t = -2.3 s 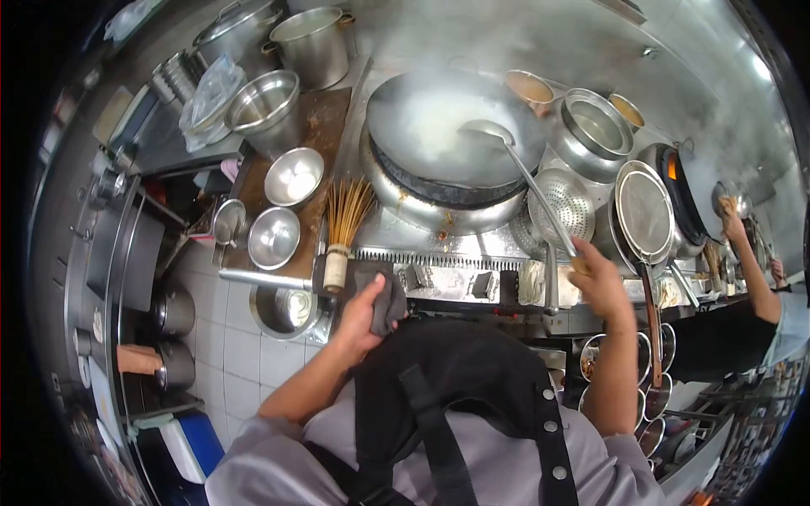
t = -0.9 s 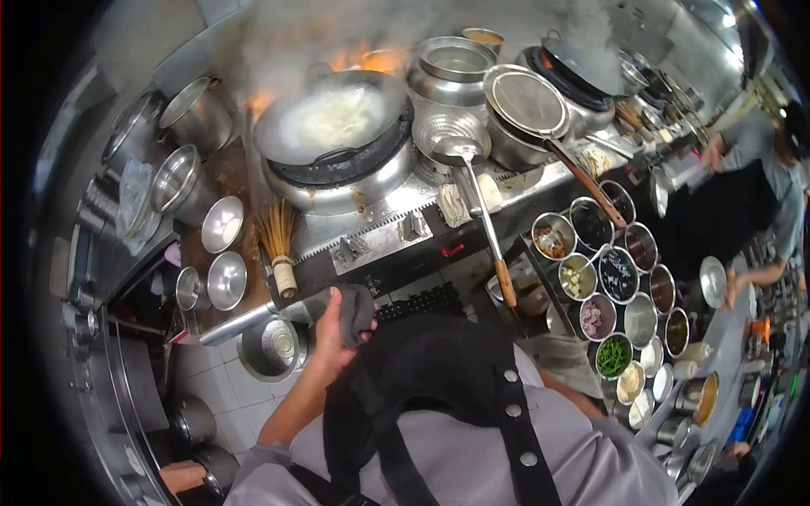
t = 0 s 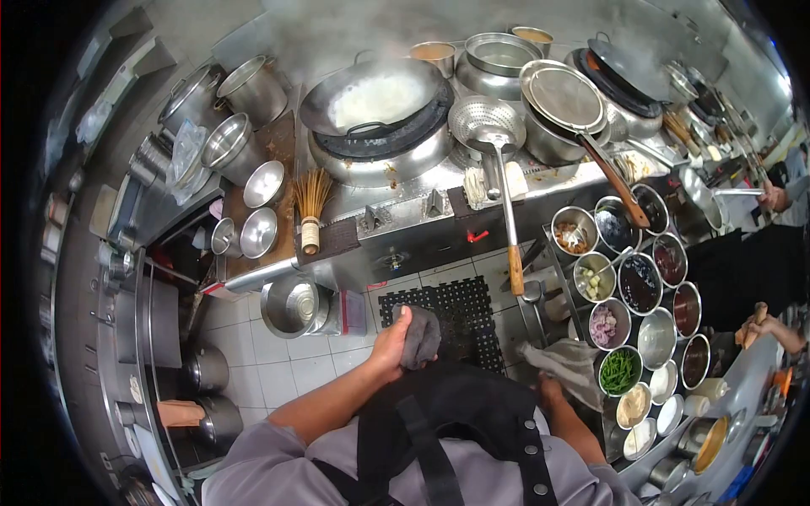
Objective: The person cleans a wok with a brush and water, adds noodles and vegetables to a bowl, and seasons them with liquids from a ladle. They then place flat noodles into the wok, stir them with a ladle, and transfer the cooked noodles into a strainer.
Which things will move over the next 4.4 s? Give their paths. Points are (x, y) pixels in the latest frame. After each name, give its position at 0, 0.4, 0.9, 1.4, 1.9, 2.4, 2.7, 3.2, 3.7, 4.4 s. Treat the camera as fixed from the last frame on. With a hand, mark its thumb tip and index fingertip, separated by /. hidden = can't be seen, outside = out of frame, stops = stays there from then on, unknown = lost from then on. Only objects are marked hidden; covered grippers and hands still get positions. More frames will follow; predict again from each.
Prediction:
long metal ladle with wooden handle: (505, 192) (505, 192) (498, 142) (395, 122) (399, 95) (375, 99) (379, 106) (487, 113) (472, 99) (520, 47)
dark gray cloth: (421, 338) (372, 276) (361, 134) stops
white flat noodles: (377, 101) (377, 101) (377, 101) (377, 101) (374, 105) (374, 114) (360, 117) (382, 105) (383, 113) (378, 110)
left hand: (403, 303)/(431, 322) (338, 252)/(376, 256) (340, 120)/(353, 122) (356, 121)/(358, 123) stops
right hand: (541, 369)/(535, 379) (542, 294)/(525, 301) (494, 237)/(503, 233) (433, 153)/(435, 134) (416, 132)/(421, 114) (389, 107)/(391, 108) (395, 124)/(399, 119) (493, 162)/(506, 142) (473, 182)/(479, 161) (512, 64)/(514, 66)

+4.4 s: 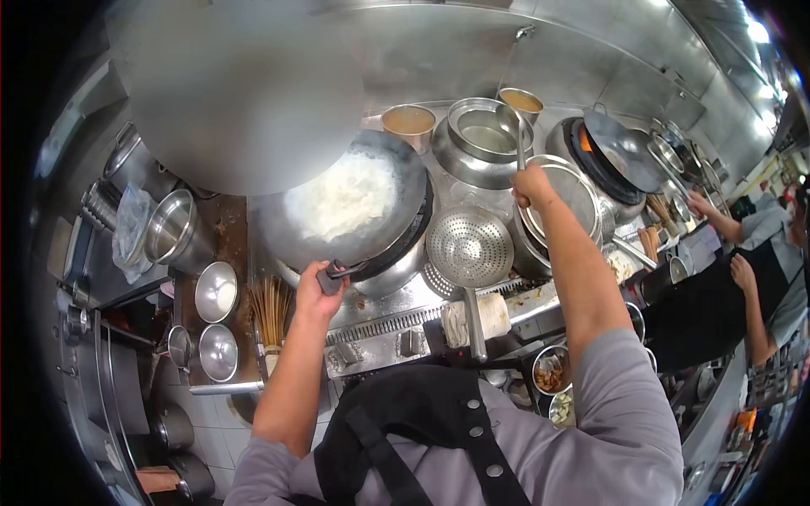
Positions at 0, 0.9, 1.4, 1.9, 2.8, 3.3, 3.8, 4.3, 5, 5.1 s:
long metal ladle with wooden handle: (520, 142) (454, 221) (433, 246) (386, 294) (462, 324) (466, 321) (466, 313) (478, 302) (421, 300) (420, 318)
large black wok: (339, 200) (322, 219) (327, 204) (389, 249) (458, 257) (470, 258) (476, 259) (506, 255) (404, 220) (375, 230)
dark gray cloth: (330, 278) (334, 277) (336, 282) (369, 322) (411, 345) (412, 344) (416, 342) (426, 334) (324, 300) (309, 300)
white flat noodles: (342, 196) (348, 210) (354, 214) (361, 218) (420, 240) (444, 242) (460, 248) (476, 249) stops
left hand: (324, 259)/(326, 258) (326, 258)/(331, 256) (332, 263)/(334, 263) (364, 299)/(367, 295) (407, 322)/(405, 317) (411, 318)/(409, 313) (415, 317)/(411, 312) (431, 308)/(426, 305) (348, 292)/(323, 278) (328, 292)/(313, 282)
right hand: (513, 177)/(514, 177) (499, 281)/(488, 273) (451, 371)/(456, 339) (481, 384)/(464, 344) (540, 378)/(523, 346) (542, 380)/(526, 346) (543, 381)/(529, 347) (545, 378)/(532, 336) (509, 389)/(496, 343) (523, 386)/(503, 349)

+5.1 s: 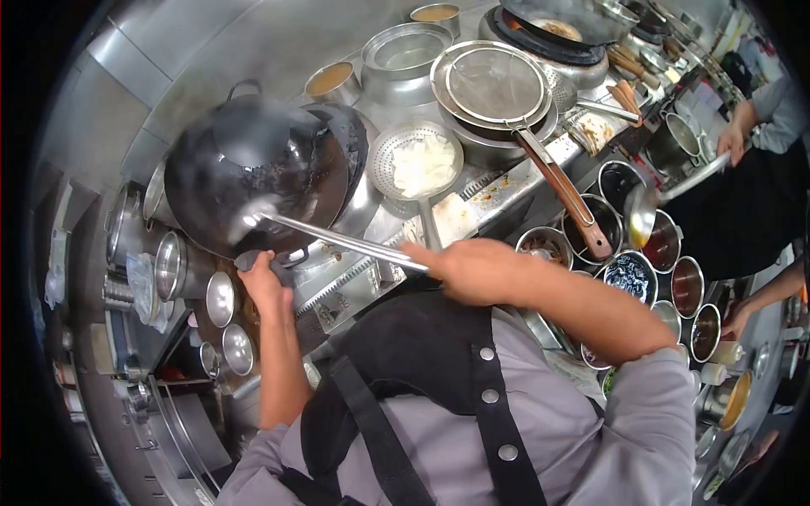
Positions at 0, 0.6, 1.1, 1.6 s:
long metal ladle with wooden handle: (335, 238) (397, 36) (371, 57) (300, 123)
dark gray cloth: (254, 262) (273, 249) (277, 243) (277, 242)
left hand: (266, 248)/(254, 246) (265, 233)/(264, 233) (267, 227)/(267, 227) (267, 227)/(268, 226)
right hand: (456, 276)/(417, 239) (424, 57)/(426, 54) (386, 41)/(390, 43) (347, 97)/(341, 106)

